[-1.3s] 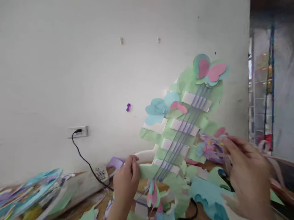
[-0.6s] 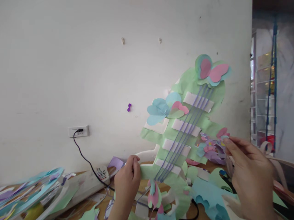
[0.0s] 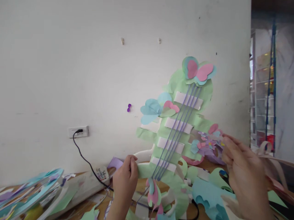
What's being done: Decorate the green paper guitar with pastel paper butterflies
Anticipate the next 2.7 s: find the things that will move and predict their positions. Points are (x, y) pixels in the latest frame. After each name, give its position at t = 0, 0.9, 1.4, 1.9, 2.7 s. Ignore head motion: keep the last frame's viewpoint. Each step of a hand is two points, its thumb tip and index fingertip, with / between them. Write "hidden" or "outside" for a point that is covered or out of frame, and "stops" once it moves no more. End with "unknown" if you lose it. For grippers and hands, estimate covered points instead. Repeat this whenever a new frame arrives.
green paper guitar: (166, 160) (167, 162) (168, 162) (167, 163) (142, 152)
left hand: (130, 160)/(136, 162) (131, 161)/(137, 162) (132, 161)/(137, 163) (131, 161)/(137, 162) (119, 160)/(125, 164)
right hand: (224, 138)/(223, 139) (218, 137)/(221, 147) (220, 139)/(222, 142) unknown

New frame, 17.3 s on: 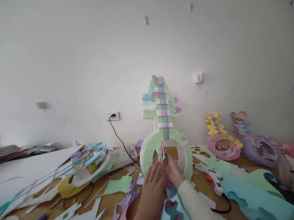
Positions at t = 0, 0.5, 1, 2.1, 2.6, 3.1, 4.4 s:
left hand: (156, 186)/(167, 169) (153, 153)/(150, 148) (157, 155)/(156, 150) (156, 153)/(159, 155) (158, 152)/(158, 154) (158, 152)/(158, 155) unknown
right hand: (162, 150)/(162, 157) (165, 154)/(167, 150) (166, 152)/(166, 152) (168, 149)/(164, 153) (166, 149)/(163, 150) (167, 149)/(164, 153) (169, 150)/(169, 150)

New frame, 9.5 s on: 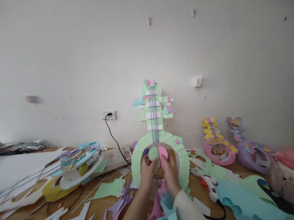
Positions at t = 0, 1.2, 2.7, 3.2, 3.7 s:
left hand: (158, 157)/(153, 155) (150, 154)/(147, 150) (157, 155)/(152, 154) (159, 156)/(156, 157) (157, 156)/(152, 153)
right hand: (162, 154)/(162, 153) (173, 153)/(167, 152) (162, 153)/(158, 155) unknown

